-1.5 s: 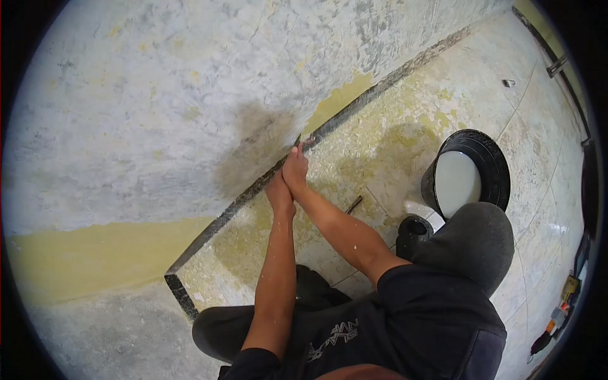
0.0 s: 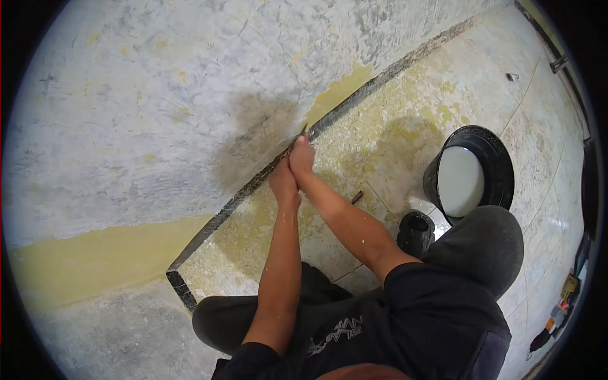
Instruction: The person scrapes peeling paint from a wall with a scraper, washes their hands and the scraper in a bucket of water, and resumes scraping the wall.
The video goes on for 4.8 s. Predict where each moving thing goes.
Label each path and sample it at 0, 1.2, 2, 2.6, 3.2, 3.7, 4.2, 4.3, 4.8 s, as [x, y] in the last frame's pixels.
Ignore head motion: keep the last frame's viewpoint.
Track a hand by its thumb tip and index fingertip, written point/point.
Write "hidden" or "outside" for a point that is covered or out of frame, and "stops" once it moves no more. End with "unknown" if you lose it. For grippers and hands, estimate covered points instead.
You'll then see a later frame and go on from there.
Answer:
metal scraper with wooden handle: [302, 135] [301, 136] [308, 131] [321, 118] [307, 129] [307, 127] [308, 128] [307, 129] [300, 134]
left hand: [285, 160]/[293, 158] [284, 164]/[293, 160] [298, 157]/[306, 156] [306, 142]/[315, 143] [290, 153]/[299, 151] [292, 154]/[301, 153] [296, 158]/[305, 155] [289, 159]/[299, 156] [285, 162]/[294, 162]
right hand: [298, 139]/[301, 135] [296, 140]/[303, 136] [306, 136]/[310, 131] [320, 120]/[322, 120] [305, 131]/[311, 127] [305, 133]/[309, 129] [306, 135]/[310, 131] [303, 132]/[308, 126] [296, 138]/[302, 134]

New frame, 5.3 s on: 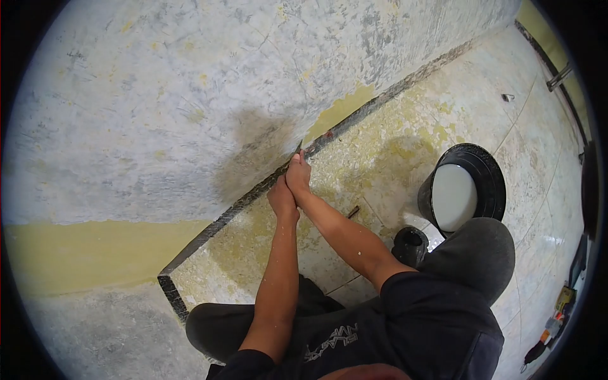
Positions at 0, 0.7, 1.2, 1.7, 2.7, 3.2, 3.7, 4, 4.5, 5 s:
metal scraper with wooden handle: [298, 150] [298, 151] [305, 145] [311, 143] [311, 144] [315, 139] [308, 141] [305, 145] [308, 142] [308, 141]
left hand: [284, 176]/[292, 175] [282, 176]/[291, 175] [288, 171]/[296, 170] [292, 165]/[298, 163] [294, 166]/[300, 166] [296, 161]/[301, 160] [292, 167]/[298, 164] [293, 171]/[300, 168] [297, 167]/[303, 163] [299, 168]/[306, 163]
right hand: [295, 154]/[300, 150] [295, 155]/[301, 151] [301, 149]/[306, 146] [307, 145]/[309, 143] [308, 145]/[307, 146] [310, 143]/[312, 142] [304, 143]/[312, 136] [301, 151]/[305, 147] [305, 146]/[307, 146] [306, 144]/[310, 139]

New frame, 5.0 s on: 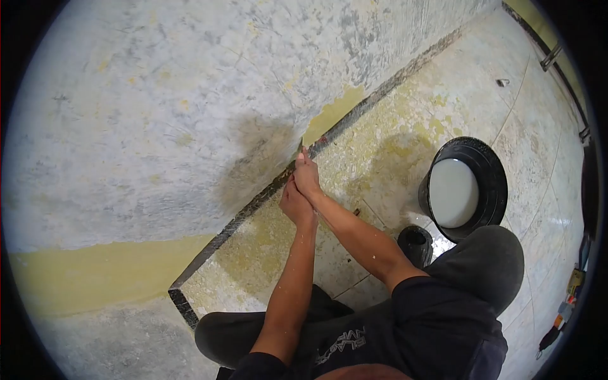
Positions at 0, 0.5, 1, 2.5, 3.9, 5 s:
metal scraper with wooden handle: [301, 149] [300, 146] [314, 133] [300, 155] [303, 150] [289, 165]
left hand: [293, 177]/[300, 172] [280, 175]/[287, 172] [296, 161]/[303, 160] [290, 183]/[296, 179] [295, 179]/[300, 174] [279, 199]/[284, 191]
right hand: [299, 152]/[304, 147] [295, 149]/[300, 147] [311, 138]/[315, 136] [298, 158]/[301, 156] [303, 154]/[307, 153] [285, 170]/[294, 162]

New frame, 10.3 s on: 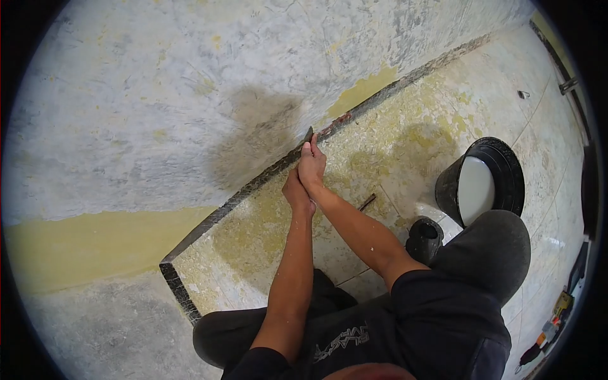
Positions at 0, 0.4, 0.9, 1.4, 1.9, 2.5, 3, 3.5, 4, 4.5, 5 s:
metal scraper with wooden handle: [309, 137] [320, 130] [311, 138] [313, 135] [306, 141] [302, 145] [303, 142] [315, 133] [315, 131] [362, 148] [504, 191]
left hand: [295, 168]/[304, 166] [301, 160]/[309, 155] [300, 171]/[309, 170] [299, 170]/[308, 167] [299, 175]/[307, 173] [294, 180]/[303, 178] [293, 173]/[300, 168] [305, 171]/[315, 168] [297, 162]/[305, 158] [343, 147]/[363, 147] [466, 195]/[472, 181]
right hand: [305, 144]/[313, 139] [315, 138]/[321, 132] [308, 145]/[316, 137] [309, 141]/[317, 135] [304, 149]/[311, 140] [302, 152]/[310, 141] [302, 148]/[310, 140] [313, 141]/[323, 128] [308, 139]/[316, 131] [346, 142]/[348, 147] [502, 198]/[506, 209]

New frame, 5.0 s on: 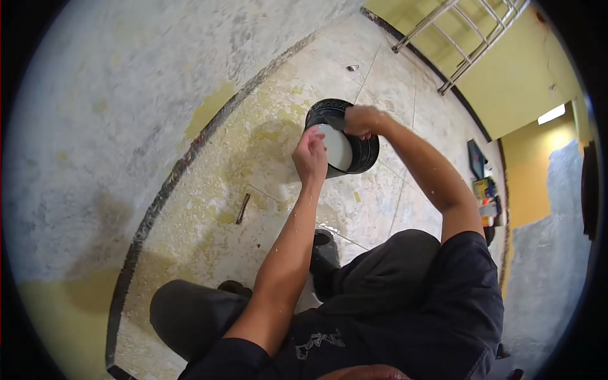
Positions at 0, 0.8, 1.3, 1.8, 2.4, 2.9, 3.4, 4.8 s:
metal scraper with wooden handle: [350, 124] [351, 135] [389, 109] [380, 125] [371, 118] [365, 121] [345, 135] [210, 167]
left hand: [318, 138]/[318, 128] [349, 147]/[339, 124] [354, 126]/[351, 126] [326, 156]/[323, 155] [339, 136]/[334, 131] [352, 112]/[348, 112] [347, 125]/[352, 115] [167, 210]/[171, 194]
right hand: [350, 129]/[359, 135] [362, 131]/[360, 132] [398, 106]/[391, 107] [395, 126]/[386, 118] [385, 125]/[372, 105] [375, 126]/[363, 115] [341, 138]/[337, 135] [206, 161]/[204, 158]

